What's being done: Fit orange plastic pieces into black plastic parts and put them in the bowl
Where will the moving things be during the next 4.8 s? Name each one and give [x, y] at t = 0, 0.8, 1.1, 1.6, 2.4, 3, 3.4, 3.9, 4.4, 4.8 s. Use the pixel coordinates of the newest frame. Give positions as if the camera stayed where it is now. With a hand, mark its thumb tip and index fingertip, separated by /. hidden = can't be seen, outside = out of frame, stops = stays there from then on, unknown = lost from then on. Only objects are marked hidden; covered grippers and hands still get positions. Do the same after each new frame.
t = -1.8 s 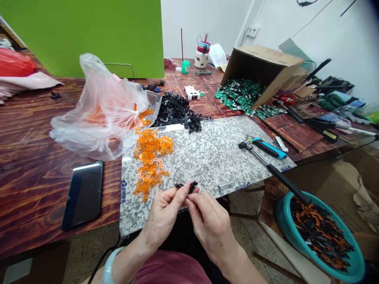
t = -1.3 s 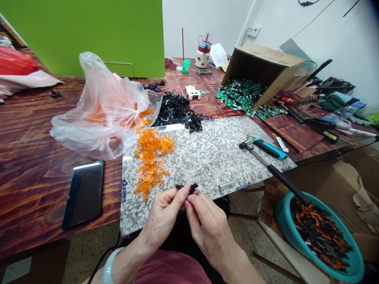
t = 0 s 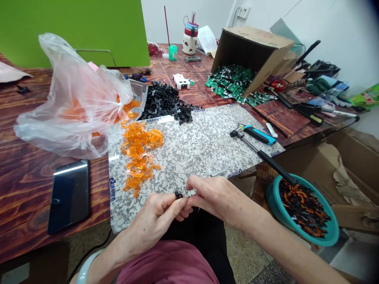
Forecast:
black plastic part: [181, 195] [181, 193] [181, 189] [182, 180] [170, 187] [167, 187] [172, 182] stops
translucent orange plastic piece: [156, 167] [156, 167] [156, 167] [156, 167] [156, 167] [161, 166] [186, 165] [189, 169] [171, 184] [171, 183]
left hand: [187, 200]/[191, 218] [184, 190]/[185, 205] [184, 187]/[186, 198] [181, 188]/[187, 194] [169, 193]/[173, 206] [164, 195]/[171, 202] [170, 186]/[175, 194] [167, 188]/[174, 193] [172, 192]/[178, 197] [171, 192]/[177, 195]
right hand: [185, 200]/[190, 195] [188, 197]/[184, 194] [188, 193]/[186, 193] [193, 180]/[189, 177] [173, 184]/[173, 193] [168, 165]/[169, 166] [188, 169]/[188, 170] [194, 168]/[193, 170] [181, 188]/[178, 189] [181, 188]/[179, 188]

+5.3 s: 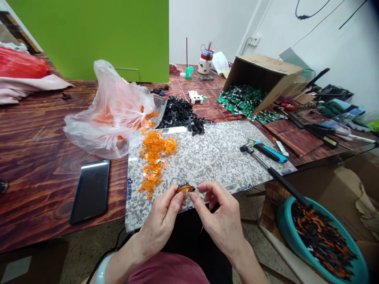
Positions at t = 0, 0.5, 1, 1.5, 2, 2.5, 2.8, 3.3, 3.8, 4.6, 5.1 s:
black plastic part: [186, 187] [189, 197] [190, 203] [189, 205] [223, 199] [268, 206] [267, 206] [260, 205] hidden hidden hidden
translucent orange plastic piece: [185, 189] [187, 200] [189, 206] [189, 208] [225, 201] [270, 209] [270, 209] [262, 208] hidden hidden hidden
black plastic part: hidden hidden hidden hidden hidden hidden hidden hidden hidden [194, 136] [187, 147]
left hand: [182, 195]/[185, 204] [185, 204]/[188, 216] [185, 210]/[188, 220] [186, 214]/[184, 225] [186, 202]/[192, 188] [184, 198]/[187, 196] [184, 199]/[189, 197] [185, 200]/[189, 198] [187, 203]/[196, 201] [187, 202]/[197, 204] [187, 202]/[196, 204]
right hand: [193, 195]/[195, 192] [190, 202]/[189, 201] [191, 209]/[189, 208] [190, 210]/[189, 210] [231, 203]/[228, 198] [275, 216]/[274, 212] [275, 216]/[274, 212] [269, 211]/[265, 206] [334, 204]/[340, 201] [200, 142]/[198, 143] [195, 147]/[195, 150]

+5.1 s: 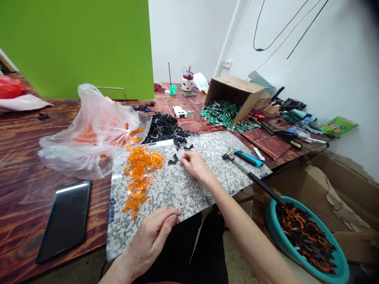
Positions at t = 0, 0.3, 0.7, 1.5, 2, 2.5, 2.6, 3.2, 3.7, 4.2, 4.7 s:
black plastic part: [174, 160] [174, 160] [170, 171] [166, 200] [166, 199] [168, 201] [169, 201] [170, 202] [169, 201] [170, 204] [169, 208]
left hand: [173, 218]/[183, 218] [174, 216]/[183, 218] [168, 209]/[176, 204] [168, 202]/[170, 217] [164, 204]/[172, 195] [164, 205]/[176, 199] [165, 205]/[176, 197] [168, 203]/[177, 194] [168, 201]/[177, 195] [168, 205]/[174, 218] [170, 214]/[173, 229]
right hand: [181, 160]/[181, 162] [180, 160]/[177, 156] [175, 172]/[177, 171] [219, 167]/[218, 166] [185, 192]/[182, 194] [173, 211]/[167, 214] [173, 212]/[166, 215] [170, 215]/[163, 221] [170, 217]/[163, 219] [173, 215]/[170, 219] [178, 214]/[178, 218]

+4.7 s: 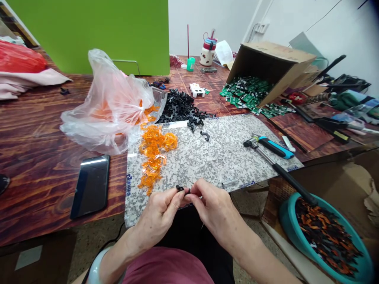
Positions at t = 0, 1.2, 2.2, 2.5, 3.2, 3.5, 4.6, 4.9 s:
black plastic part: [182, 189] [188, 191] [186, 188] [187, 188] [187, 185] [188, 186] [189, 201] [193, 202]
left hand: [184, 195]/[186, 210] [188, 188]/[194, 194] [188, 189]/[197, 190] [189, 188]/[198, 190] [189, 186]/[196, 198] [188, 188]/[191, 204] [195, 209]/[199, 225] [196, 200]/[200, 213]
right hand: [191, 196]/[191, 200] [197, 197]/[195, 188] [197, 193]/[190, 184] [195, 193]/[192, 186] [189, 201]/[183, 203] [189, 201]/[183, 206] [197, 203]/[203, 207] [198, 207]/[205, 194]

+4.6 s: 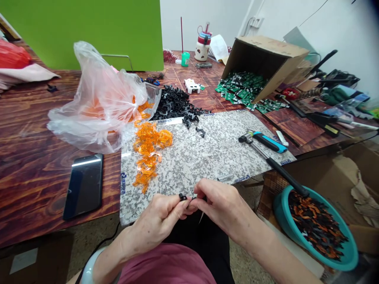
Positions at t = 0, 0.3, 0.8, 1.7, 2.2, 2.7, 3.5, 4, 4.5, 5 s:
black plastic part: [185, 197] [189, 198] [188, 195] [188, 191] [182, 186] [179, 183] [179, 183] [176, 180] [179, 183] [178, 185]
translucent orange plastic piece: hidden hidden hidden hidden hidden hidden [164, 148] [186, 175] [180, 185] [178, 187]
left hand: [190, 205]/[194, 220] [191, 195]/[195, 208] [188, 190]/[192, 200] [187, 197]/[192, 210] [176, 189]/[182, 202] [174, 186]/[180, 195] [174, 186]/[181, 192] [172, 185]/[179, 193] [178, 190]/[182, 201] [179, 193]/[182, 199]
right hand: [192, 199]/[198, 202] [193, 203]/[200, 189] [196, 199]/[192, 197] [194, 192]/[189, 196] [191, 171]/[188, 176] [173, 141]/[171, 139] [165, 145]/[166, 148] [193, 173]/[189, 171] [190, 188]/[182, 184] [189, 189]/[179, 185]

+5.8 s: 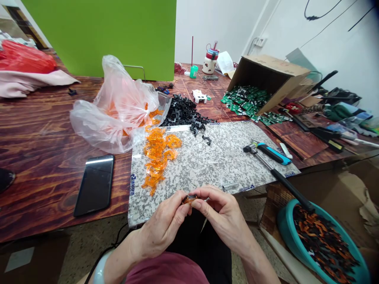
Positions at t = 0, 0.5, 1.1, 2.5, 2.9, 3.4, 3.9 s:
black plastic part: [191, 196] [192, 199] [191, 204] [194, 204] [192, 204] [194, 207] [196, 215]
translucent orange plastic piece: [189, 201] [191, 204] [189, 208] [194, 209] [193, 207] [194, 211] [197, 219]
left hand: [188, 205]/[194, 213] [187, 209]/[192, 216] [187, 213]/[191, 222] [189, 214]/[193, 224] [191, 213]/[195, 222] [192, 216]/[196, 227] [193, 224]/[196, 234]
right hand: [194, 201]/[188, 198] [194, 204]/[188, 203] [194, 209]/[188, 206] [197, 211]/[193, 203] [201, 210]/[196, 208] [199, 215]/[195, 207] [198, 221]/[198, 221]

